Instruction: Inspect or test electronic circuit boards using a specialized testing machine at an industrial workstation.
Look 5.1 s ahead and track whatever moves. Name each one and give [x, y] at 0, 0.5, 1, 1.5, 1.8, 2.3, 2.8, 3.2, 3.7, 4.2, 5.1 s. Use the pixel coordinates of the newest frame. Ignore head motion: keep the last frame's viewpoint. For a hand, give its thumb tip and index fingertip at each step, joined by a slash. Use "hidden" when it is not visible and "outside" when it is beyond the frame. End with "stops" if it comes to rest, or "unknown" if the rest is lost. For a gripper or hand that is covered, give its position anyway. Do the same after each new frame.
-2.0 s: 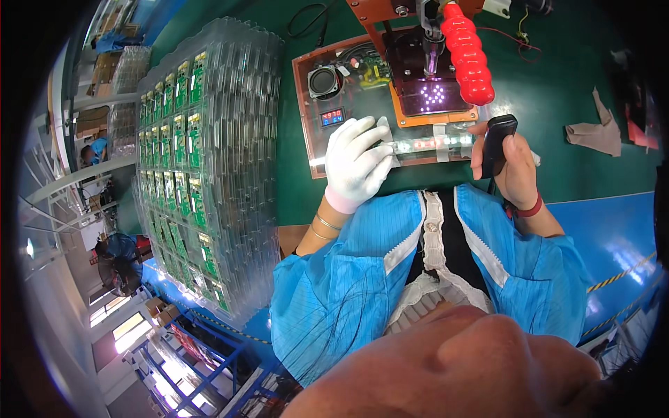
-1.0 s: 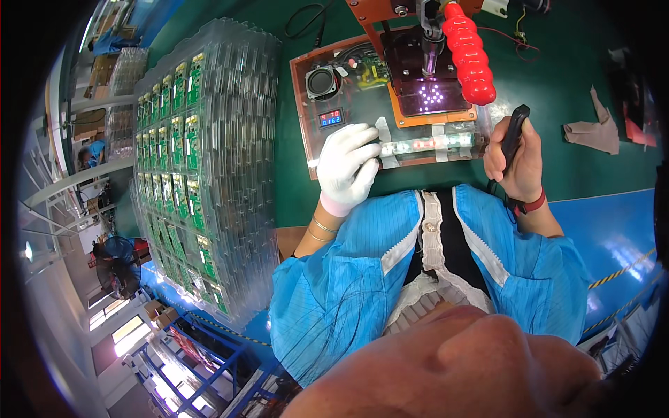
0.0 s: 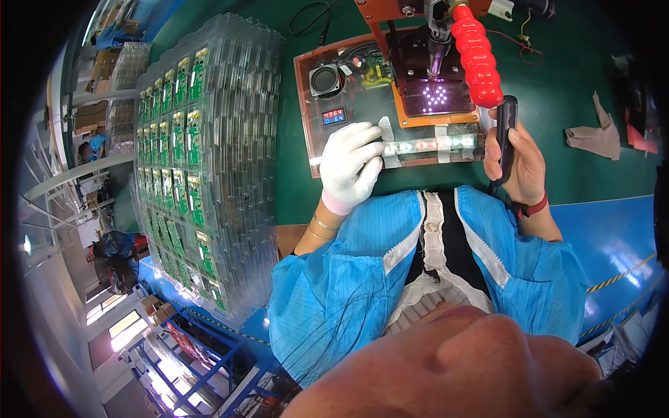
black handheld device: [506, 138] [509, 135] [516, 134] [513, 139] [511, 130] [512, 146] [520, 138] [562, 163] hidden hidden hidden
red-handled toggle clamp lever: [477, 57] [477, 57] [477, 57] [477, 57] [477, 57] [477, 57] [477, 57] [477, 57] outside hidden hidden
green circuit board: [436, 97] [436, 97] [436, 97] [436, 97] [436, 97] [436, 97] [436, 97] [436, 97] [436, 97] [308, 153] [191, 228]
left hand: [382, 159]/[384, 147] [382, 158]/[385, 148] [382, 158]/[385, 147] [378, 159]/[378, 149] [370, 159]/[372, 149] [359, 159]/[360, 149] [330, 147]/[313, 116] [336, 151]/[320, 116] [411, 138]/[404, 102] [430, 108]/[430, 88] [183, 243]/[176, 229]
right hand: [510, 129]/[484, 105] [512, 127]/[486, 108] [524, 124]/[495, 110] [501, 143]/[505, 109] [491, 144]/[495, 107] [492, 148]/[501, 116] [504, 146]/[502, 113] [545, 116]/[574, 101] unknown

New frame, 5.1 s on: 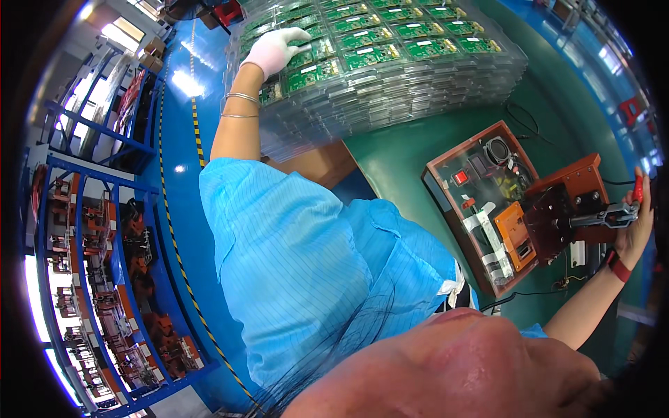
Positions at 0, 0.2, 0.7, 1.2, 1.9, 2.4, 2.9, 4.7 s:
red-handled toggle clamp lever: [638, 188] [638, 188] [636, 188] hidden hidden hidden hidden [540, 270]
green circuit board: hidden hidden [260, 61] [489, 187] [509, 239] stops
left hand: [291, 47]/[305, 37] [269, 54]/[281, 40] [244, 75]/[257, 55] [470, 185]/[490, 182] [496, 233]/[511, 230] [490, 256]/[512, 235] [457, 178]/[480, 161] unknown
right hand: [644, 185]/[641, 169] [645, 185]/[642, 170] [642, 185]/[640, 167] [645, 170]/[638, 167] stops

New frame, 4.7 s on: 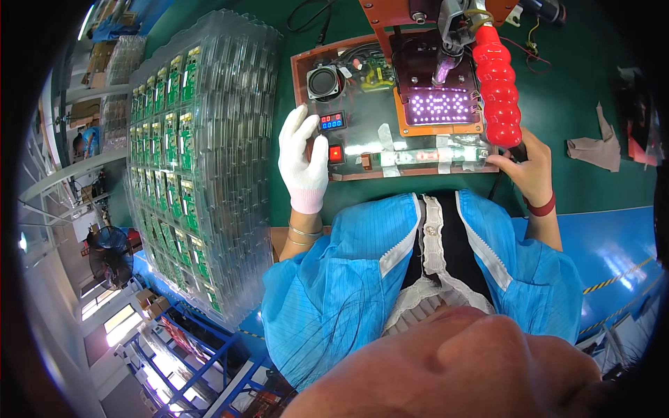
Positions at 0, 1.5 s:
black handheld device: [518, 152] [529, 132]
right hand: [490, 159]/[496, 125] [528, 127]/[520, 115]

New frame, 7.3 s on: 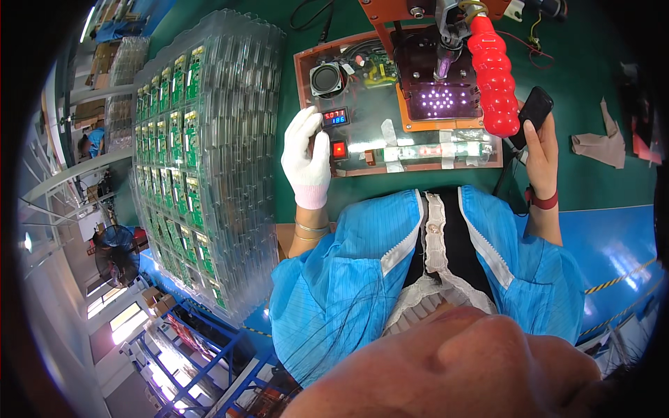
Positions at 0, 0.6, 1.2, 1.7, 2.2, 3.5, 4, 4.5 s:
black handheld device: [531, 117] [539, 145] [459, 177] [461, 179] [475, 177] [467, 174] stops
left hand: [324, 139]/[321, 117] [325, 141]/[321, 121] [372, 151]/[374, 135] [399, 162]/[406, 149] [394, 165]/[399, 151] [390, 165]/[394, 153] stops
right hand: [526, 122]/[526, 95] [526, 156]/[519, 115] [464, 181]/[454, 153] [462, 179]/[455, 152] [471, 177]/[470, 150] [459, 187]/[463, 144] stops

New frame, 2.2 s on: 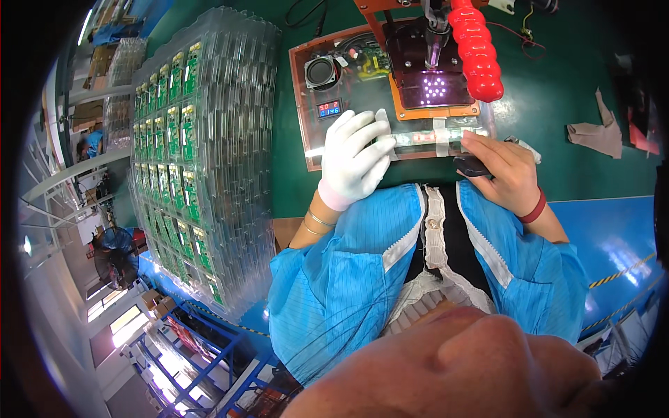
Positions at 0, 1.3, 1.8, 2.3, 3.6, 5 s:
black handheld device: [471, 165] [463, 162] [463, 162] [463, 162] [463, 162] [508, 136]
right hand: [468, 167]/[466, 139] [456, 176]/[458, 132] [457, 175]/[459, 132] [457, 174]/[459, 131] [456, 173]/[458, 130] [521, 113]/[479, 120]

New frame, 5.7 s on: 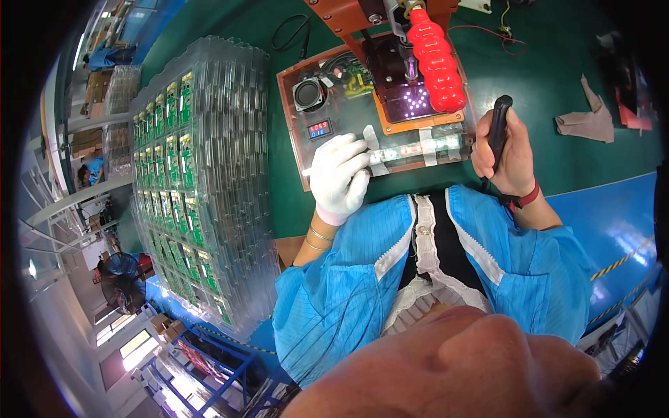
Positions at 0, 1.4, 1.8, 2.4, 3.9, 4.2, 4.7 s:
black handheld device: [498, 132] [490, 128] [492, 130] [509, 123] [512, 121] [599, 110] hidden
red-handled toggle clamp lever: [436, 62] [436, 62] [436, 62] [436, 62] [436, 62] [436, 62] outside
right hand: [511, 105]/[481, 129] [495, 115]/[469, 97] [499, 117]/[466, 104] [514, 115]/[490, 94] [494, 133]/[491, 103] [548, 80]/[576, 50] unknown

